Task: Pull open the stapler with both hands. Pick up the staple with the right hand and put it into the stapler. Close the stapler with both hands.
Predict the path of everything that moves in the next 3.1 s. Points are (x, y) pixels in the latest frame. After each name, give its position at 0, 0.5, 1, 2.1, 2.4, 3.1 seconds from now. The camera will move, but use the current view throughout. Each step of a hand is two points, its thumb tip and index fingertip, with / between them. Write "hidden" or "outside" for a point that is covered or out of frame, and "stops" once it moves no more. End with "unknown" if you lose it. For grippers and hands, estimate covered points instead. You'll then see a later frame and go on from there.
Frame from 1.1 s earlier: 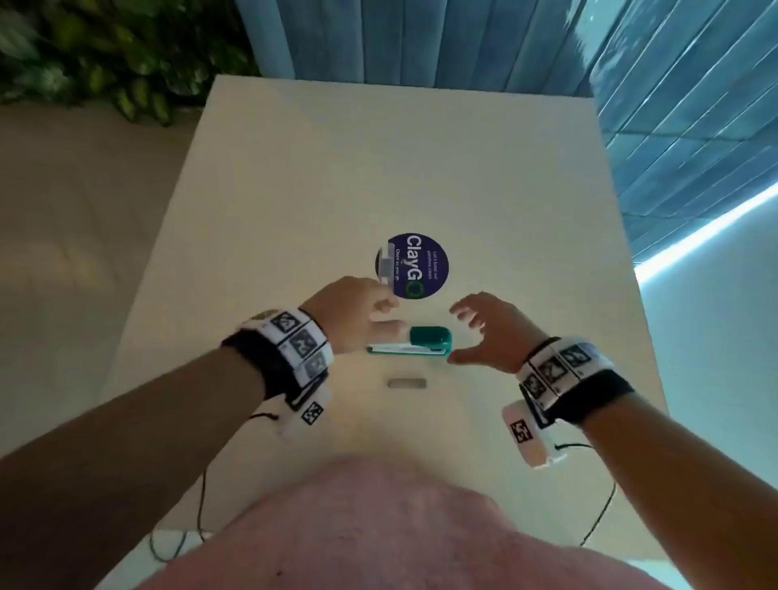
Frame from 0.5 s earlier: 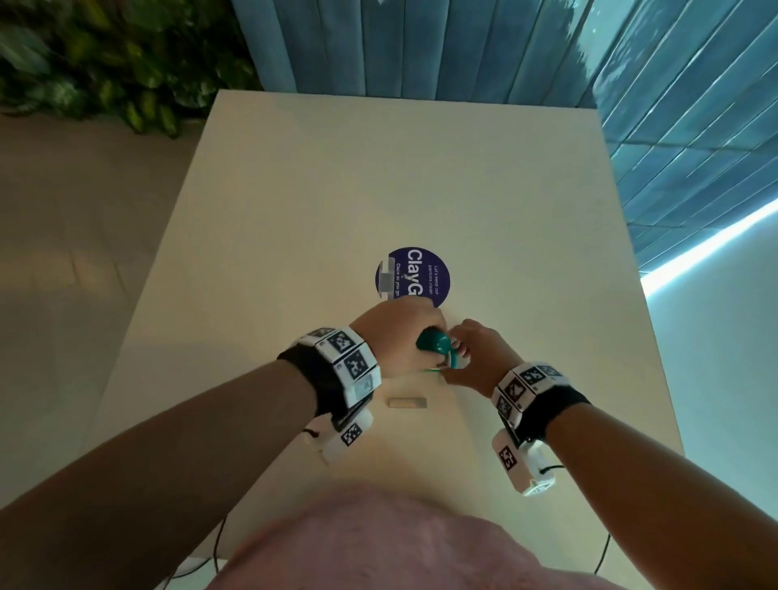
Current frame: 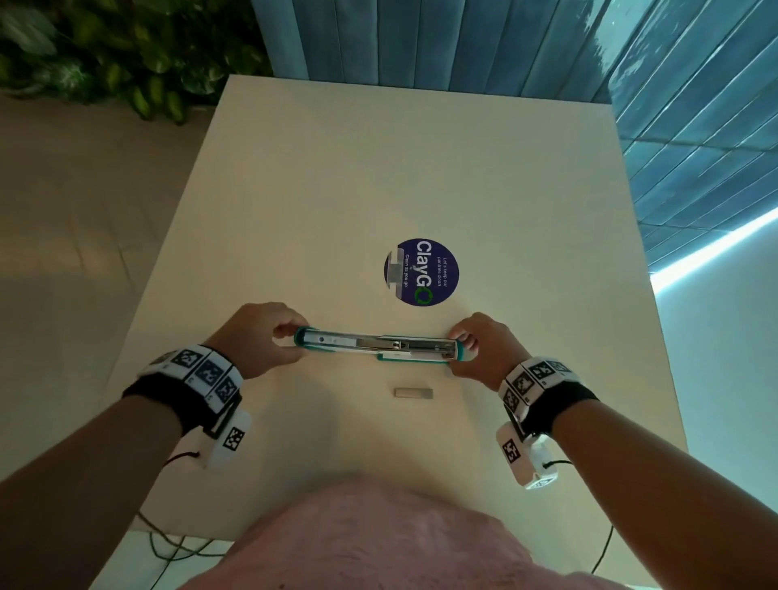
teal and white stapler: (382, 346) (377, 344) (380, 345) (377, 345) (378, 346) (423, 341)
left hand: (305, 354)/(310, 333) (306, 357)/(314, 335) (309, 356)/(313, 335) (307, 356)/(312, 335) (307, 356)/(312, 335) (410, 341)/(416, 312)
right hand: (451, 368)/(449, 345) (408, 397)/(406, 365) (408, 398)/(410, 392) (428, 344)/(420, 346) (427, 364)/(424, 330) (448, 368)/(443, 345)

